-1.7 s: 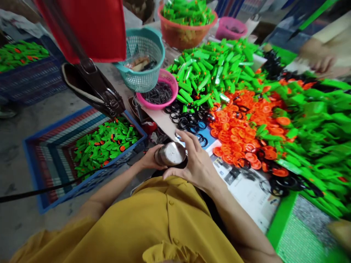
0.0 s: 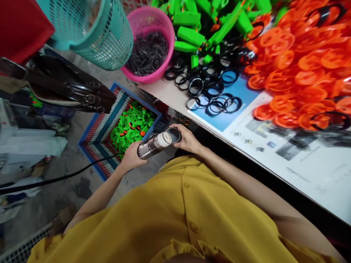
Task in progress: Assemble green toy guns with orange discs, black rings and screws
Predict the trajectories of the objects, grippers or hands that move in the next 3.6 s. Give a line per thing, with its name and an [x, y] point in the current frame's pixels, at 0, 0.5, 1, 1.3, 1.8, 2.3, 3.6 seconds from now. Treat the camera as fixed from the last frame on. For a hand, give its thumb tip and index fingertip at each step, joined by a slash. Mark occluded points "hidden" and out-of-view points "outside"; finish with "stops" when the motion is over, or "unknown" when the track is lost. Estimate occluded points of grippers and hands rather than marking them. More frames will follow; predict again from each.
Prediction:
steel thermos flask: [154, 145] [151, 144] [150, 145] [151, 145] [151, 146] [151, 145] [107, 58]
steel thermos cup lid: [174, 136] [173, 135] [173, 136] [173, 136] [173, 136] [174, 137] [194, 135]
left hand: [146, 159]/[144, 143] [143, 158]/[141, 142] [141, 158]/[140, 143] [141, 159]/[140, 144] [142, 160]/[141, 145] [143, 159]/[141, 145] [149, 96]/[121, 66]
right hand: [173, 143]/[169, 128] [173, 142]/[168, 128] [173, 143]/[168, 129] [173, 143]/[168, 129] [173, 144]/[168, 130] [172, 144]/[168, 129] [187, 148]/[189, 122]

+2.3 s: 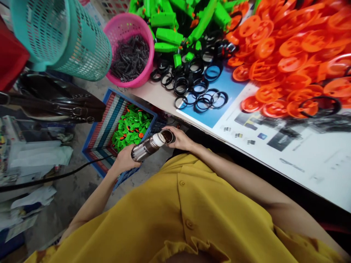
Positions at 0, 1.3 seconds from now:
steel thermos flask: [147, 147] [80, 74]
steel thermos cup lid: [168, 137] [181, 135]
left hand: [140, 162]/[138, 148] [124, 105]/[96, 80]
right hand: [167, 145]/[162, 130] [175, 148]/[175, 122]

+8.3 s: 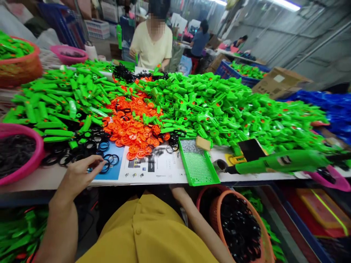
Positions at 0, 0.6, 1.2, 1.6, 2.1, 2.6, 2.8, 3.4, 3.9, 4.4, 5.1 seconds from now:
green toy gun body: hidden hidden hidden [149, 145] [136, 174] [134, 173] [130, 172] [123, 166] [128, 166] [138, 168] [116, 173]
orange plastic disc: hidden hidden hidden hidden hidden hidden hidden [113, 134] [125, 164] [137, 167] [109, 173]
left hand: [106, 163]/[103, 160] [117, 159]/[116, 160] [115, 164]/[113, 165] [138, 171]/[134, 150] [131, 183]/[130, 171] [130, 182]/[129, 172] [127, 181]/[127, 166] [122, 175]/[119, 163] [130, 173]/[128, 159] [138, 173]/[139, 160] [116, 185]/[113, 167]

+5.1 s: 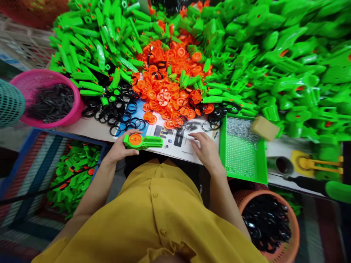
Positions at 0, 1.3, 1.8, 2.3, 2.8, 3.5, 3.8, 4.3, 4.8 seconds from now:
green toy gun body: [143, 141] [166, 144] [164, 137] [134, 118] [120, 126] [162, 144] [163, 146] [166, 151] [161, 141]
orange plastic disc: [135, 140] [161, 143] [161, 136] [124, 117] [111, 127] [159, 144] [162, 145] [165, 150] [156, 141]
left hand: [141, 152]/[140, 134] [164, 155]/[164, 139] [164, 146]/[161, 131] [133, 130]/[128, 114] [119, 136]/[113, 122] [160, 157]/[162, 137] [163, 158]/[166, 139] [165, 163]/[168, 144] [159, 153]/[158, 136]
right hand: [193, 139]/[188, 134] [188, 131]/[190, 133] [190, 133]/[188, 132] [166, 137]/[163, 136] [145, 125]/[148, 122] [162, 144]/[159, 140] [164, 147]/[162, 144] [170, 147]/[168, 140] [188, 124]/[184, 124]

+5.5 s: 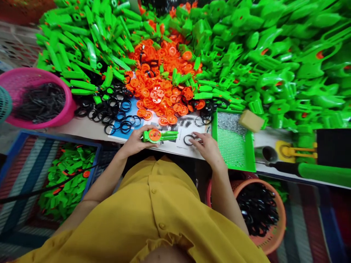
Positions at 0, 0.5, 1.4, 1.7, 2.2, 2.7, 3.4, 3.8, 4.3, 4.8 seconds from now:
green toy gun body: [160, 136] [173, 138] stops
orange plastic disc: [155, 135] [169, 139] [168, 137] stops
black plastic ring: [189, 140] [175, 139] [168, 136] stops
green barrel cover piece: hidden hidden hidden hidden [205, 95] [208, 90] [185, 138] stops
left hand: [160, 146]/[156, 130] [172, 147]/[171, 128] [165, 149]/[170, 128] [167, 141]/[170, 132] [169, 141]/[171, 130] [170, 141]/[172, 132] [169, 146]/[173, 131] stops
right hand: [189, 138]/[190, 133] [176, 143]/[181, 129] [165, 144]/[166, 131] [166, 145]/[165, 130] [199, 102]/[198, 94] [201, 98]/[199, 90] [183, 139]/[182, 133] [179, 139]/[176, 135] stops

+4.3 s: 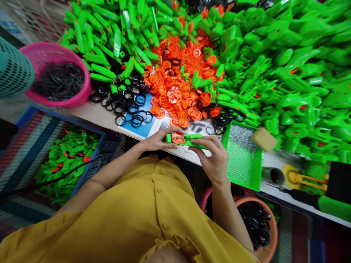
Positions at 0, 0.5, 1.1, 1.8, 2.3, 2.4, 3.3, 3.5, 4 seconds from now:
orange plastic disc: [178, 138] [180, 139] [179, 137] [176, 137] [178, 135] [180, 136] [176, 137] [176, 136] [187, 136]
black plastic ring: [178, 137] [180, 139] [179, 137] [176, 137] [178, 135] [180, 136] [176, 137] [176, 136] [187, 136]
green barrel cover piece: [195, 144] [196, 145] [194, 140] [187, 142] [190, 139] [191, 140] [186, 141] [186, 141] [197, 141]
left hand: [179, 149]/[185, 133] [180, 150]/[186, 133] [179, 147]/[185, 133] [175, 150]/[181, 126] [176, 145]/[182, 122] [176, 145]/[182, 122] [173, 146]/[179, 120] [167, 143]/[173, 119] [153, 120]/[154, 108]
right hand: [191, 144]/[191, 140] [192, 146]/[191, 142] [188, 144]/[190, 134] [178, 143]/[177, 138] [177, 142]/[179, 126] [177, 142]/[177, 127] [173, 142]/[170, 131] [174, 142]/[170, 130] [185, 140]/[181, 129]

